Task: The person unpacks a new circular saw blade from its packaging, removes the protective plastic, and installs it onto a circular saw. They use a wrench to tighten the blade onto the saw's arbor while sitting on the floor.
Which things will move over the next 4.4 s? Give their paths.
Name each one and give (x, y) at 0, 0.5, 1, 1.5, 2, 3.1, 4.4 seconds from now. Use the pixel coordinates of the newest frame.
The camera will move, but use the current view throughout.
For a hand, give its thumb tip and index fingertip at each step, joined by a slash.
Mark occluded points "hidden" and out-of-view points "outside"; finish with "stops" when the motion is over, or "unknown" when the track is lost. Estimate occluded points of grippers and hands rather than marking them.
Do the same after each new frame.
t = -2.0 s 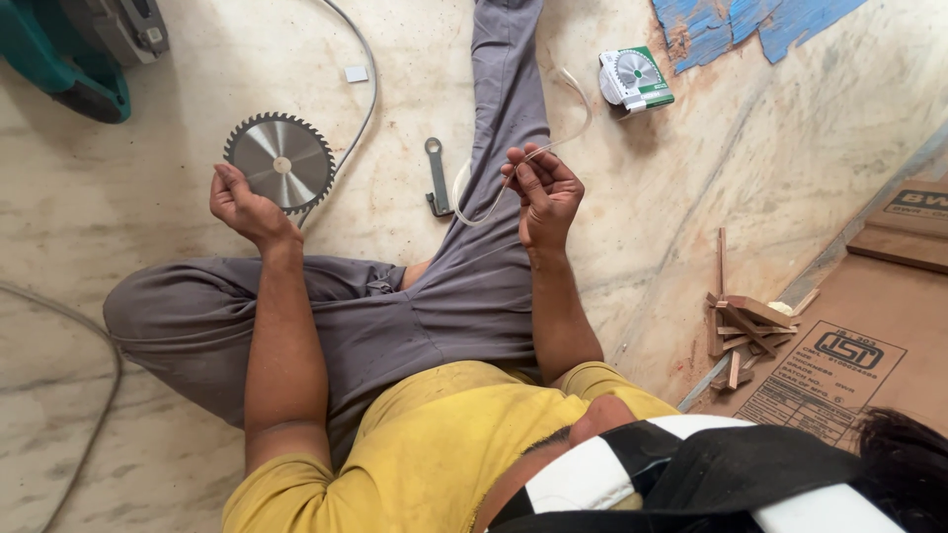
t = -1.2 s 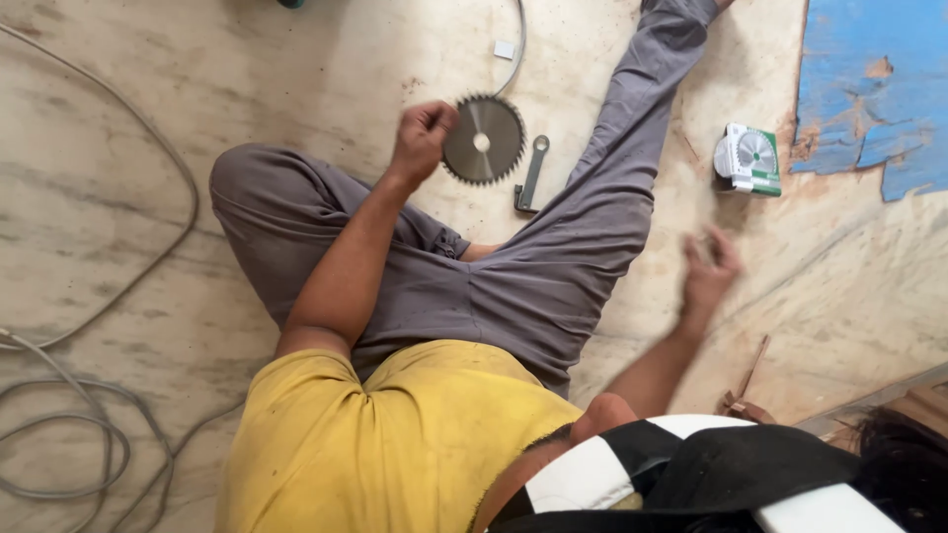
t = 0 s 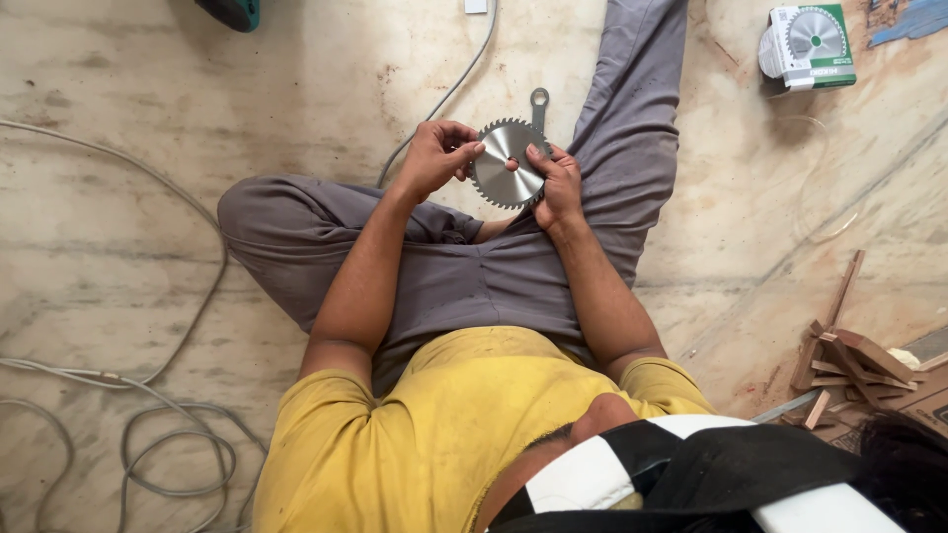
teal circular saw with wooden base plate: (231, 12) (231, 12) (231, 12) (231, 12) hidden hidden outside
left hand: (480, 142)/(479, 143) (473, 155)/(474, 150) (475, 157)/(476, 150) (476, 156)/(473, 146) (479, 175)/(473, 166) (488, 177)/(488, 167) outside
right hand: (530, 146)/(521, 140) (515, 172)/(521, 161) unknown

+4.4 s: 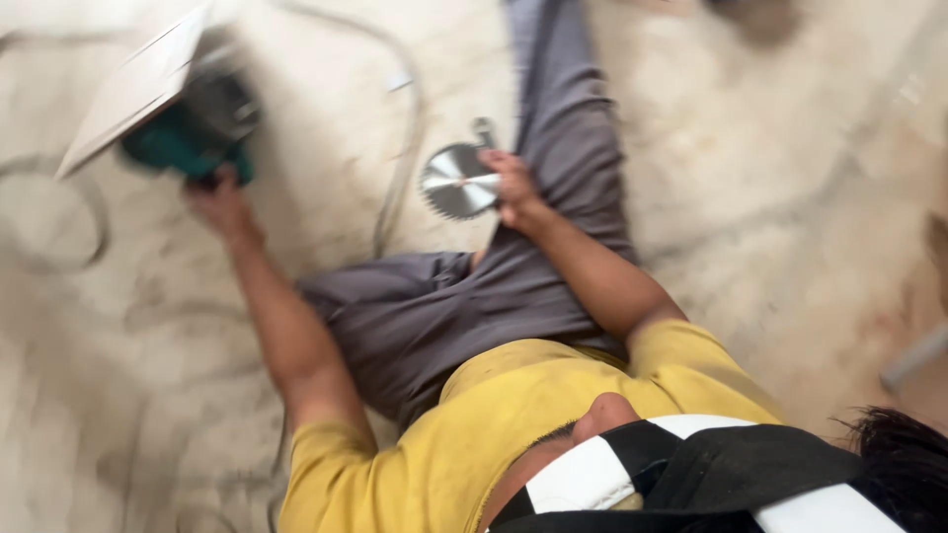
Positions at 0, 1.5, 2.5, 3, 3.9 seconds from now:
silver toothed saw blade: (461, 181) (442, 178) (432, 177) (421, 198) (412, 190)
teal circular saw with wooden base plate: (175, 107) (174, 148) (231, 201) (263, 144) (246, 136)
round black flange washer: hidden hidden hidden (226, 123) (225, 148)
left hand: (239, 162)/(213, 158) (295, 189)/(205, 202) (248, 228)/(189, 191) (254, 164)/(189, 164) (215, 139)/(208, 141)
right hand: (492, 150)/(484, 151) (465, 147)/(457, 152) (461, 151)/(456, 154) (435, 168)/(434, 162) (417, 173)/(423, 152)

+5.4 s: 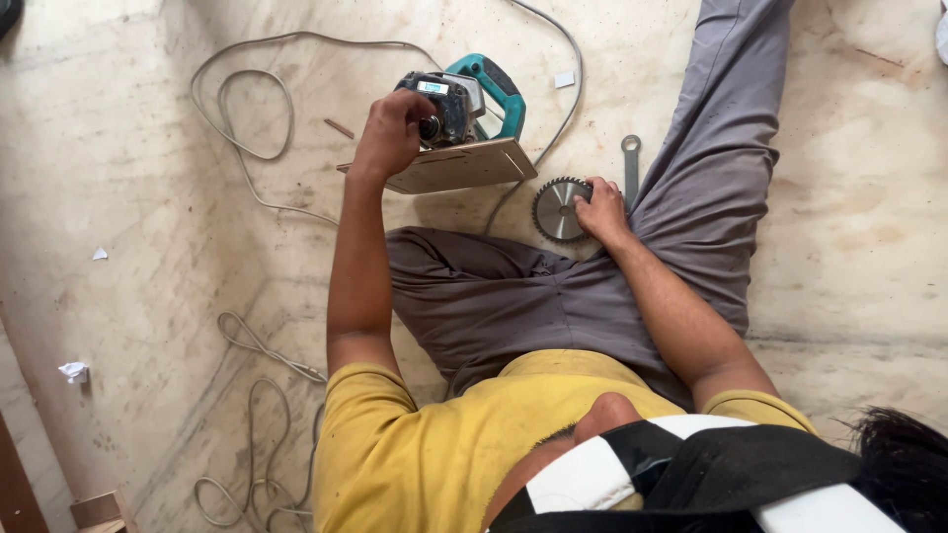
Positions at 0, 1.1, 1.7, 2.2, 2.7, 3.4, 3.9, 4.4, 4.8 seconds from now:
teal circular saw with wooden base plate: (459, 121) (454, 124) (452, 119) (445, 124) (454, 123) (477, 123) stops
left hand: (421, 123)/(426, 114) (429, 117)/(419, 112) (437, 110)/(410, 111) (453, 130)/(422, 136) (484, 143)/(450, 151) (453, 126)/(445, 119) (454, 127)/(442, 122) (446, 125)/(439, 119) (451, 118)/(434, 112)
right hand: (576, 198)/(589, 179) (575, 196)/(593, 175) (572, 197)/(588, 168) (538, 208)/(540, 158) (551, 189)/(572, 182) (566, 177)/(574, 164) (561, 179)/(569, 166) (600, 183)/(615, 168) (720, 195)/(757, 200)

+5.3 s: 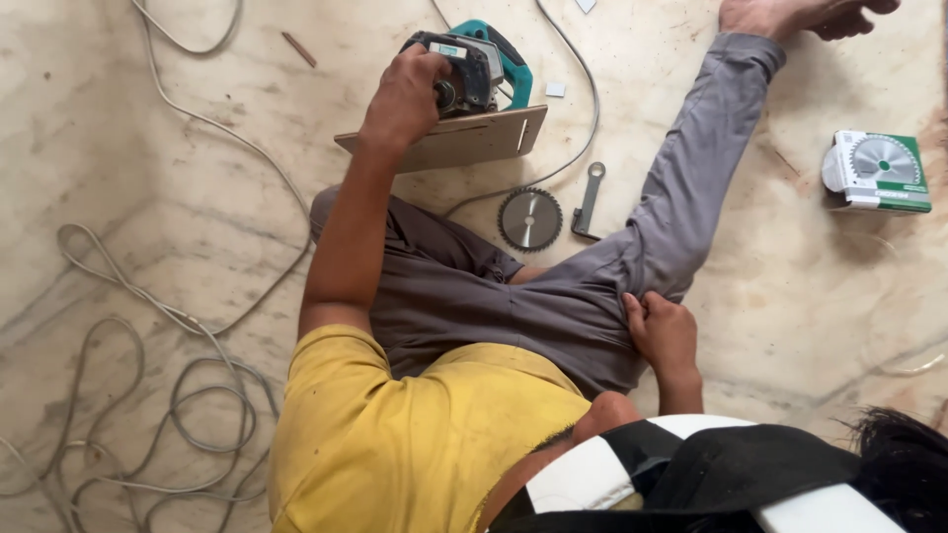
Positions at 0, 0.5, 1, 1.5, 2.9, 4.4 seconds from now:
silver toothed saw blade: (529, 219) (529, 219) (529, 219) (529, 219) (539, 224) (605, 167)
teal circular saw with wooden base plate: (465, 95) (466, 103) (462, 105) (468, 108) (487, 81) (487, 81)
round black flange washer: (444, 95) (444, 99) (444, 103) (444, 106) (371, 156) (381, 145)
left hand: (446, 92)/(442, 73) (448, 98)/(426, 82) (436, 99)/(432, 88) (455, 121)/(443, 91) (372, 157)/(353, 151) (517, 193)/(510, 196)
right hand: (625, 296)/(642, 315) (628, 287)/(649, 313) (637, 257)/(652, 279) (592, 197)/(606, 205) (544, 247)/(562, 200) (624, 168)/(633, 163)

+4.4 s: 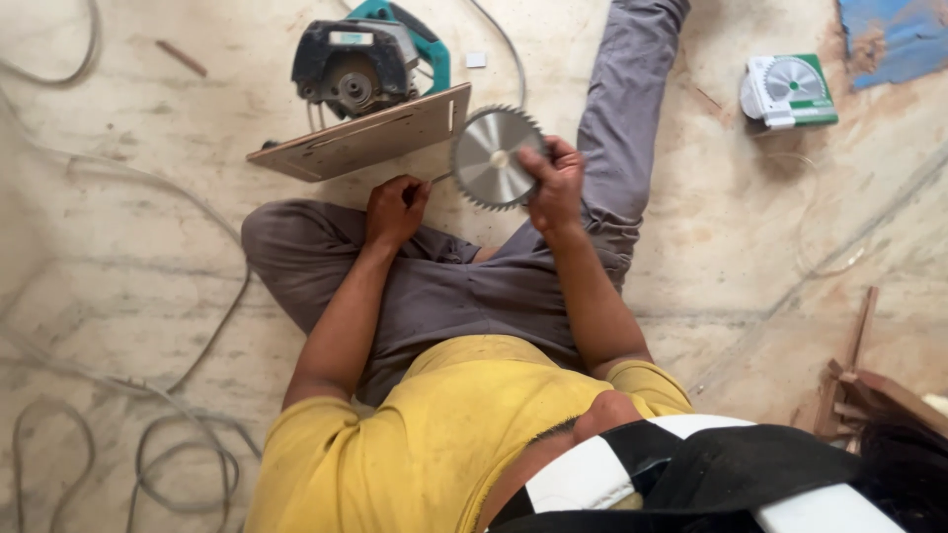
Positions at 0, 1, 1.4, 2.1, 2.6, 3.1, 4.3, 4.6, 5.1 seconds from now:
silver toothed saw blade: (499, 158) (462, 170) (449, 186) (428, 196) (370, 207) (330, 229) (357, 179) (357, 174) (362, 155)
teal circular saw with wooden base plate: (367, 86) (367, 86) (367, 86) (341, 112) (355, 129) (386, 134) (392, 138) stops
left hand: (421, 187)/(415, 190) (413, 176)/(423, 195) (415, 196)/(413, 211) (397, 205)/(386, 226) (343, 224)/(339, 245) (317, 258)/(316, 251) (347, 208)/(359, 220) (340, 200)/(356, 211) (330, 179)/(351, 181)
right hand: (521, 149)/(529, 142) (486, 156)/(492, 146) (495, 153)/(483, 167) (443, 142)/(452, 86) (429, 167)/(444, 166) (431, 204)/(452, 208) (430, 210)/(453, 213) stops

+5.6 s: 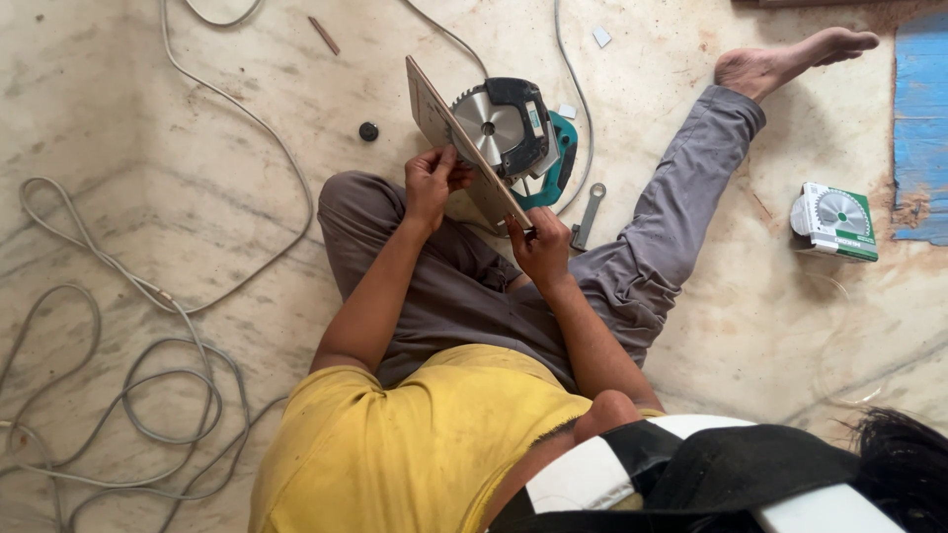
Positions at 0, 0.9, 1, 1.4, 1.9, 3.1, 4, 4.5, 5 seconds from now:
silver toothed saw blade: (487, 129) (495, 126) (495, 127) (501, 129) (504, 126) (532, 148) (500, 104) stops
teal circular saw with wooden base plate: (498, 142) (498, 138) (498, 139) (505, 139) (509, 133) (531, 156) (504, 121) stops
round black flange washer: (369, 132) (369, 132) (369, 132) (369, 132) (369, 132) (369, 132) (369, 132) (369, 132) (349, 117)
small dark bolt: hidden hidden hidden hidden hidden (460, 190) (479, 226) (490, 247) (501, 247)
left hand: (455, 149)/(464, 155) (462, 142)/(468, 157) (462, 141)/(467, 158) (432, 124)/(449, 149) (422, 94)/(411, 78) (416, 125)/(418, 114) (457, 188)/(461, 174) (491, 252)/(491, 238) (359, 121)/(341, 103)
right hand: (507, 214)/(524, 224) (506, 210)/(519, 218) (506, 211)/(519, 218) (524, 220)/(535, 218) (552, 156)/(558, 145) (581, 147)/(579, 129) (557, 222)/(554, 225) (508, 236)/(498, 231) (503, 241)/(499, 233)

